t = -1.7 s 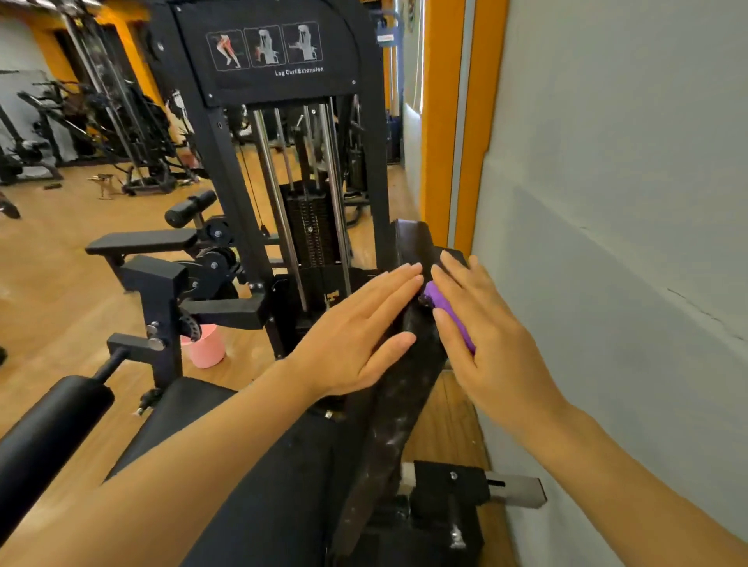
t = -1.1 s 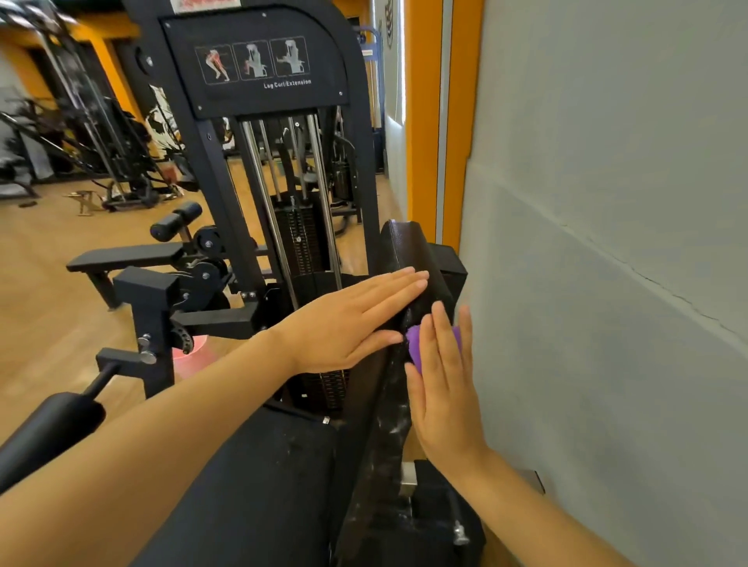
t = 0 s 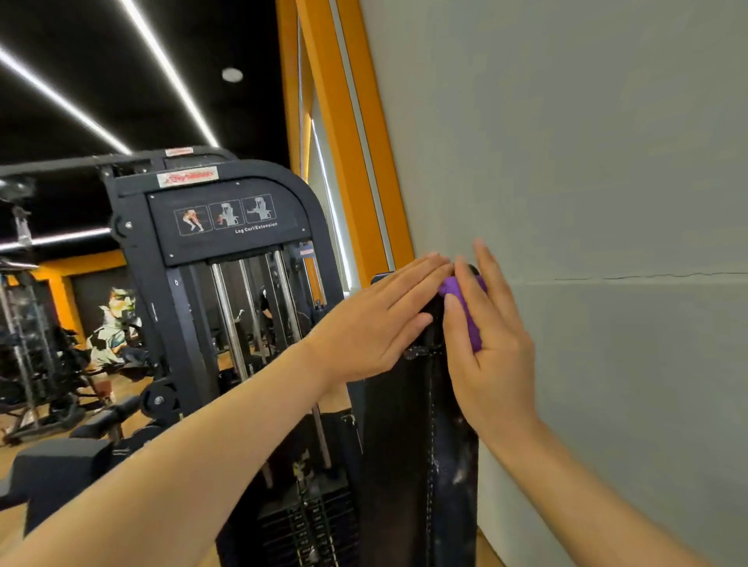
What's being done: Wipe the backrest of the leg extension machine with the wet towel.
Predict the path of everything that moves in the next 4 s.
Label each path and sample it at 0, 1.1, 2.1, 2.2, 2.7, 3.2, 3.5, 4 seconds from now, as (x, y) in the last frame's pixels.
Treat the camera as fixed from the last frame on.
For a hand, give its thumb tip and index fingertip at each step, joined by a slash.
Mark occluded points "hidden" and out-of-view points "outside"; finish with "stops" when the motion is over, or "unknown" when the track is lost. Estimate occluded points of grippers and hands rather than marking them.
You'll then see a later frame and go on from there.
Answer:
small purple towel: (462, 306) (465, 413) (450, 460) (448, 419) (451, 442) (453, 454) (441, 545) (440, 553)
left hand: (435, 307)/(441, 252) (436, 359)/(466, 296) (446, 398)/(470, 311) (451, 390)/(472, 309) (453, 383)/(467, 309) (466, 430)/(469, 315) (471, 417)/(468, 315) (472, 411)/(464, 318)
right hand: (450, 302)/(461, 253) (443, 421)/(489, 356) (438, 473)/(474, 406) (441, 428)/(469, 361) (439, 448)/(472, 383) (442, 461)/(479, 395) (426, 554)/(444, 477) (432, 560)/(454, 490)

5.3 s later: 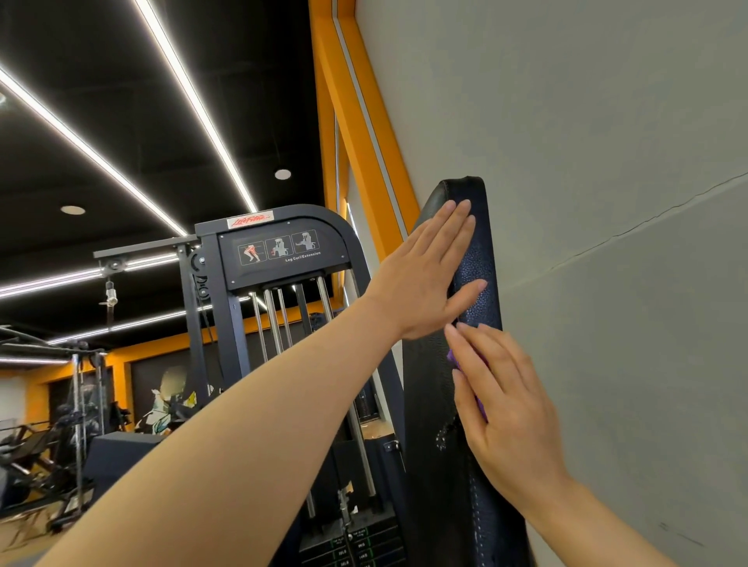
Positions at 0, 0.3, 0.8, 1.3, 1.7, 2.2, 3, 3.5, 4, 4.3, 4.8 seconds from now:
small purple towel: (466, 376) (485, 371) (469, 362) (470, 374) (479, 395) (482, 432) outside outside outside outside outside
left hand: (484, 276)/(469, 212) (484, 275)/(469, 212) (484, 280)/(473, 216) (485, 289)/(473, 221) (478, 333)/(491, 282) (485, 349)/(487, 286) (509, 411)/(488, 320) (509, 412)/(488, 327) (509, 420)/(489, 332) (506, 426)/(488, 336) (507, 428)/(488, 341)
right hand: (458, 372)/(452, 327) (464, 398)/(450, 355) (470, 385)/(448, 346) (471, 383)/(457, 337) (480, 408)/(472, 359) (473, 452)/(474, 394) outside/(469, 554) outside outside outside outside

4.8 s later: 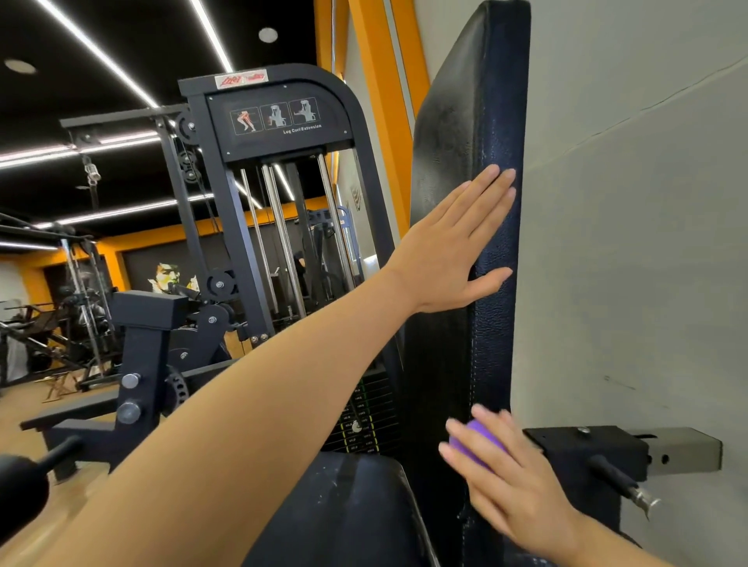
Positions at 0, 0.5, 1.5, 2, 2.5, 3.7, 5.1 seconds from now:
small purple towel: (475, 441) (477, 459) (489, 476) (484, 469) (480, 456) (482, 450) (99, 224)
left hand: (511, 262)/(506, 187) (495, 321)/(506, 253) (495, 344)/(505, 280) (497, 345)/(505, 283) (496, 346)/(505, 283) (438, 368)/(452, 317) outside
right hand: (468, 457)/(441, 425) (470, 478)/(451, 441) (463, 491)/(466, 448) (461, 480)/(464, 439) (458, 459)/(464, 417) (471, 466)/(455, 427) (65, 221)/(61, 246)

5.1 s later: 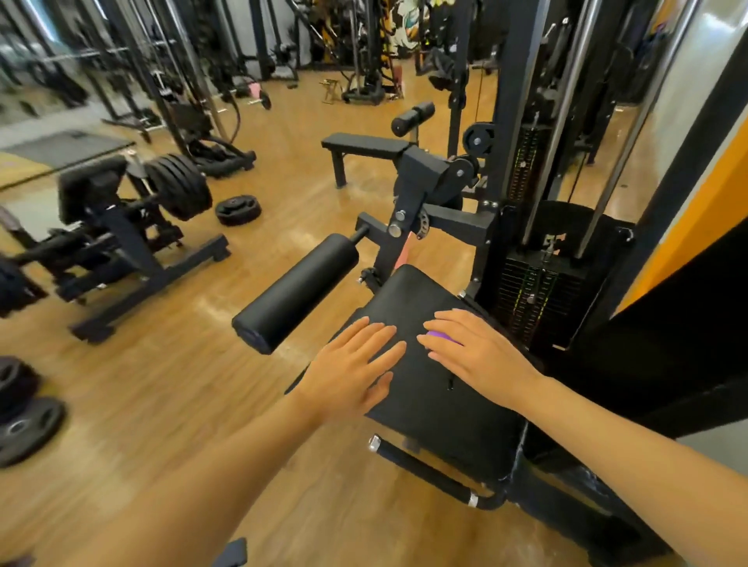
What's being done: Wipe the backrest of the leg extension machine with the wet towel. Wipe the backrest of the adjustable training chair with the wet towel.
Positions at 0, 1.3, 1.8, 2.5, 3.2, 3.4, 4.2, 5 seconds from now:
left hand: (386, 371)/(395, 345) outside unknown
right hand: (433, 352)/(424, 334) outside unknown

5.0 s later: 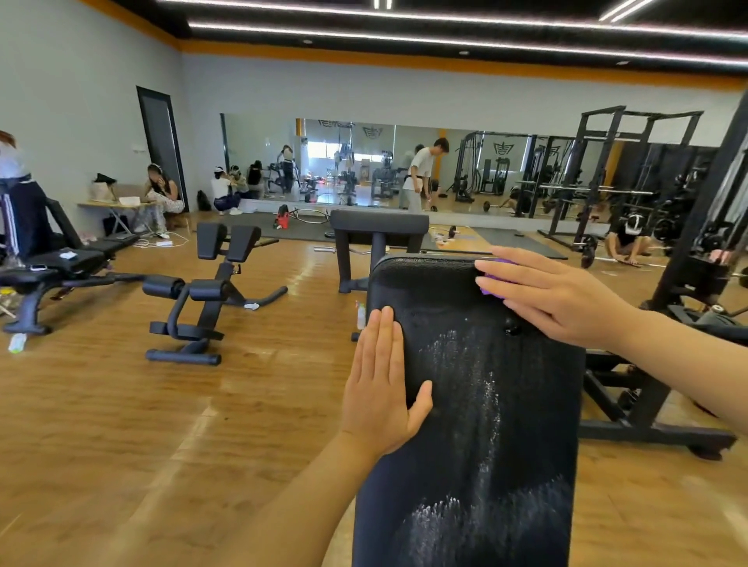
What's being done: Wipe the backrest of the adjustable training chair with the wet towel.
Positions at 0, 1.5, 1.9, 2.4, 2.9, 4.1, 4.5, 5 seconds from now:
small purple towel: (492, 284) (501, 273) (568, 315) (571, 291) (569, 280) (575, 348) (563, 504) (569, 429)
left hand: (425, 372)/(392, 318) (437, 343)/(421, 290) (444, 351)/(451, 302) (443, 351)/(451, 304) (443, 351)/(451, 305) (442, 345)/(448, 302) (497, 401)/(501, 353) (489, 403)/(496, 353)
right hand: (504, 297)/(476, 271) (497, 292)/(471, 266) (553, 333)/(565, 297) (553, 305)/(573, 270) (553, 288)/(563, 252) (563, 355)/(577, 317) (550, 518)/(554, 474) (551, 442)/(564, 406)

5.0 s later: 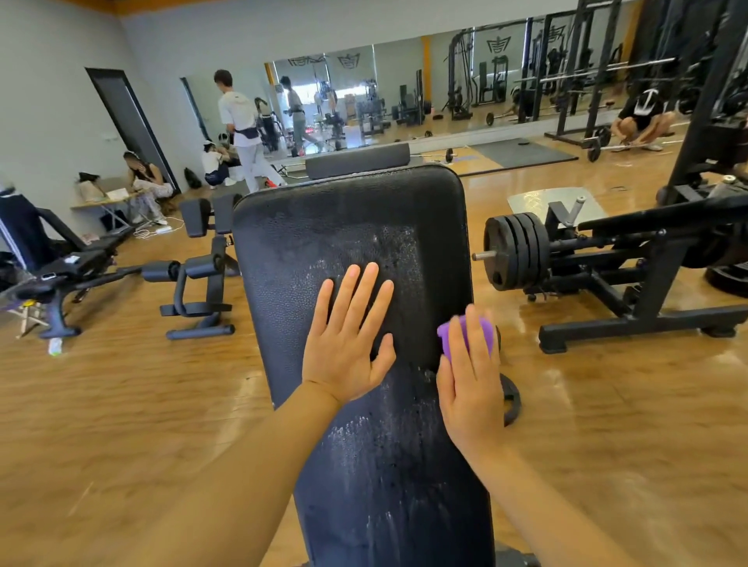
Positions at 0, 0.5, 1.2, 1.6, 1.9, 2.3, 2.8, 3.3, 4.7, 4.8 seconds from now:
small purple towel: (464, 337) (455, 340) (463, 329) (448, 334) (450, 333) (455, 406) (463, 385) (457, 393) (476, 518) (478, 552)
left hand: (386, 326)/(384, 275) (386, 325)/(382, 275) (384, 324)/(383, 276) (397, 339)/(389, 296) (407, 358)/(394, 311) (407, 363)/(392, 313) (408, 365)/(393, 315) (406, 370)/(393, 320) (410, 381)/(391, 330) (410, 381)/(391, 330)
right hand: (446, 352)/(459, 315) (434, 344)/(428, 308) (435, 343)/(435, 311) (442, 342)/(451, 304) (440, 345)/(446, 306) (447, 421)/(451, 385) (456, 401)/(460, 361) (454, 398)/(463, 366) (450, 525)/(453, 494) (456, 557)/(453, 523)

